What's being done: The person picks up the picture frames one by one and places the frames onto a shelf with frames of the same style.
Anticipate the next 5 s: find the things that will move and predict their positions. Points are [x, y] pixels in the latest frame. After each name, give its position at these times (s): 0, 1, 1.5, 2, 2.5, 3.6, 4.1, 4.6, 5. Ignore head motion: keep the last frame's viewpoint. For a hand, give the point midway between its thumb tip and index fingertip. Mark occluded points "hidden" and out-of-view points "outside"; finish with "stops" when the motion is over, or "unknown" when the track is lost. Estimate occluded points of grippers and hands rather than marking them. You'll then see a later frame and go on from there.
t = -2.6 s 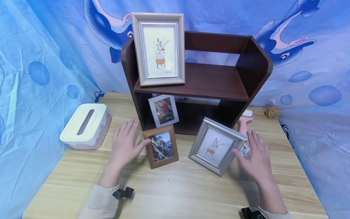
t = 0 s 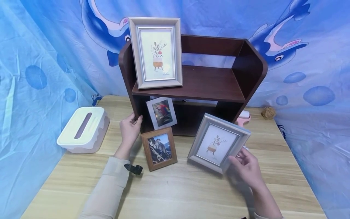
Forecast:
large silver picture frame with plant print: [218, 144] [237, 113] [236, 89] [232, 70] [229, 51] [226, 58] [222, 57] stops
right hand: [230, 153] [255, 123] [261, 95] unknown

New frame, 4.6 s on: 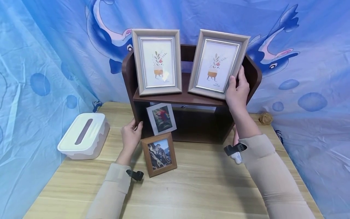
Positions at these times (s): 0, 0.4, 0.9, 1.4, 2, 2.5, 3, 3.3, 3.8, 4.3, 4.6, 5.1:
small brown wooden frame with mountain photo: [160, 155] [160, 155] [160, 155] [160, 155] [160, 155] [160, 155] [160, 155] [160, 155] [160, 154] [160, 154] [161, 154] [170, 148]
left hand: [137, 120] [137, 120] [137, 120] [137, 120] [137, 121] [132, 130] [134, 139] [138, 145] [147, 152] [146, 157] [147, 155] [156, 146]
right hand: [236, 68] [236, 71] [237, 89] [237, 109] [242, 119] [242, 119] [233, 117] [229, 118] stops

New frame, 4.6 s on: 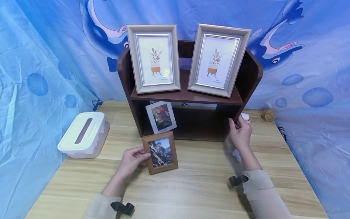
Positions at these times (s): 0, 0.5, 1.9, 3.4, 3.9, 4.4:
small brown wooden frame with mountain photo: [161, 153] [170, 147] [194, 125] [201, 119] stops
left hand: [146, 154] [155, 145] [181, 121] [186, 119] stops

